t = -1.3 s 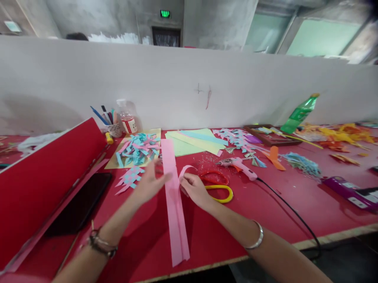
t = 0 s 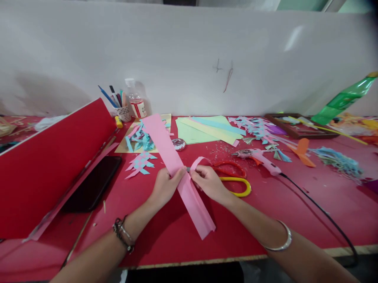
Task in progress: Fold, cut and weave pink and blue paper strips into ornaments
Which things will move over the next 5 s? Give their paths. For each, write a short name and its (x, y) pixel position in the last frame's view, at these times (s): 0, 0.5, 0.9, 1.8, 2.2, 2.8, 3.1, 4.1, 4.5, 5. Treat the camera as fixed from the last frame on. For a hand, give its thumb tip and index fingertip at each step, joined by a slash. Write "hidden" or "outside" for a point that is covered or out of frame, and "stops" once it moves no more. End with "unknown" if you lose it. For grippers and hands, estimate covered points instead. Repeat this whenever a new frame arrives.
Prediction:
wide pink paper strip: (180, 175) (180, 173) (175, 166) (172, 158) (178, 167) (178, 166) (177, 165) (178, 161) (174, 160) (177, 159)
thin curled pink paper strip: (197, 161) (203, 168) (205, 166) (199, 152) (194, 150) (194, 149) (192, 149) (200, 146) (202, 146) (190, 150)
left hand: (186, 168)/(180, 182) (188, 170)/(186, 180) (186, 168)/(186, 178) (186, 168)/(184, 179) (189, 173)/(186, 183) (190, 173)/(189, 182) (187, 170)/(182, 183) (189, 172)/(188, 182) (187, 168)/(184, 180) (188, 171)/(184, 182)

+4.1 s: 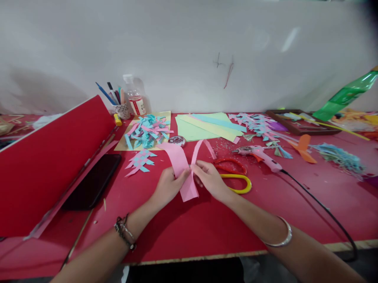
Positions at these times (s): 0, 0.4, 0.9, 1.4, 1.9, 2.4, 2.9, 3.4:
thin curled pink paper strip: (200, 143) (202, 143) (190, 147) (201, 141) (197, 141) (201, 141) (192, 145) (197, 140)
right hand: (190, 166)/(195, 175) (190, 168)/(196, 177) (189, 169)/(195, 178) (193, 163)/(196, 175) (190, 169)/(194, 180) (192, 164)/(194, 176) (191, 167)/(196, 178) (198, 160)/(202, 173)

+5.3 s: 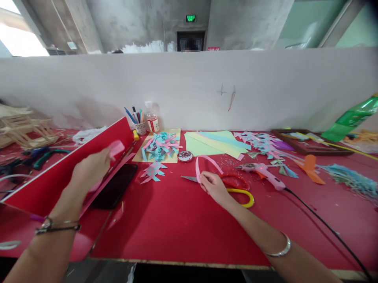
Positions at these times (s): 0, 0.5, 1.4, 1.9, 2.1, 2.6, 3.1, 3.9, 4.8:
wide pink paper strip: (114, 151) (112, 157) (108, 169) (111, 171) stops
thin curled pink paper strip: (202, 156) (201, 156) (199, 159) (197, 162) stops
long straight pink paper strip: (112, 175) (112, 175) (124, 159) (168, 151) (199, 195) (200, 226) (197, 230) (194, 229) (195, 229)
right hand: (199, 176)/(203, 185) (198, 177)/(202, 186) (194, 185)/(197, 191) (194, 182)/(190, 186) (225, 162)/(220, 159) (200, 234)/(196, 230) (198, 235)/(196, 235) (196, 229)/(201, 233) (196, 226)/(202, 232)

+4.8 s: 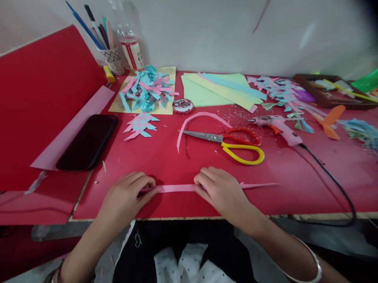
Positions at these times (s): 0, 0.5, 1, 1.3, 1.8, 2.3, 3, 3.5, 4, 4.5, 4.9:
long straight pink paper strip: (194, 188) (195, 187) (202, 186) (203, 187) (208, 187) (205, 187) (206, 186) (207, 185) (208, 185) (187, 185) (192, 179)
left hand: (158, 188)/(152, 189) (148, 188)/(156, 183) (188, 224)/(187, 193) (176, 222)/(176, 189) (178, 217)/(176, 190) (177, 215)/(183, 187) (177, 214)/(184, 186) (172, 214)/(181, 187) (169, 216)/(176, 189) (174, 181)/(176, 182) (192, 182)/(181, 188)
right hand: (194, 184)/(200, 188) (194, 184)/(199, 187) (193, 183)/(199, 186) (198, 185)/(203, 186) (214, 188)/(218, 189) (232, 184)/(237, 187) (247, 183)/(250, 186) (261, 182)/(266, 187) (275, 179)/(264, 172) (279, 171)/(258, 157) (208, 199)/(197, 181)

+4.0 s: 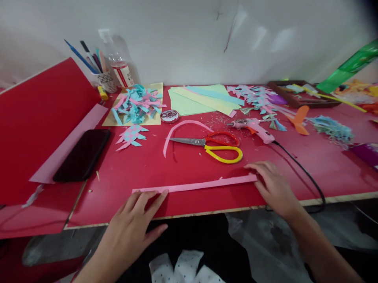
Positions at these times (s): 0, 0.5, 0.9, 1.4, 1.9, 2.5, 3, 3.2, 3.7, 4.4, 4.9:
long straight pink paper strip: (195, 186) (175, 188) (177, 181) (180, 185) (174, 183) (171, 187) (181, 182) (177, 180) (171, 183) (184, 182) (159, 180)
left hand: (160, 218)/(165, 192) (163, 184)/(165, 186) (175, 183)/(169, 191) (178, 186)/(168, 198) (152, 186)/(146, 196) (158, 187)/(158, 193) (170, 180)/(167, 185) (154, 179)/(154, 186) (136, 177)/(139, 172) (180, 180)/(176, 190) (147, 183)/(143, 192)
right hand: (253, 176)/(244, 170) (250, 167)/(233, 156) (188, 195)/(179, 181) (187, 185)/(192, 192) (219, 175)/(225, 181) (185, 185)/(188, 190) (184, 179)/(195, 190) (197, 174)/(209, 186) (209, 173)/(214, 180) (196, 179)/(197, 184) (232, 167)/(234, 172)

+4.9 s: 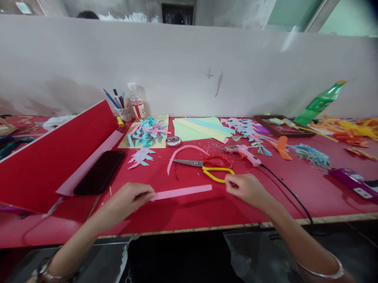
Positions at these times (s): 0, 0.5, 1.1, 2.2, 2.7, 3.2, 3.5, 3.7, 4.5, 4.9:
long straight pink paper strip: (164, 194) (157, 201) (167, 203) (184, 199) (177, 202) (173, 204) (172, 201) (172, 199) (169, 179) (174, 193)
left hand: (155, 195)/(150, 205) (172, 203)/(172, 206) (142, 197)/(139, 205) (183, 201)/(179, 213) (169, 203)/(161, 223) (168, 206)/(165, 219) (180, 200)/(178, 204) (175, 195)/(173, 201) (165, 160)/(171, 148) (190, 152)/(191, 154)
right hand: (226, 185)/(228, 191) (187, 204)/(192, 210) (212, 199)/(217, 211) (190, 200)/(192, 203) (216, 194)/(219, 199) (198, 199)/(192, 192) (189, 198)/(192, 202) (195, 194)/(195, 200) (189, 195)/(191, 201) (195, 145)/(204, 149)

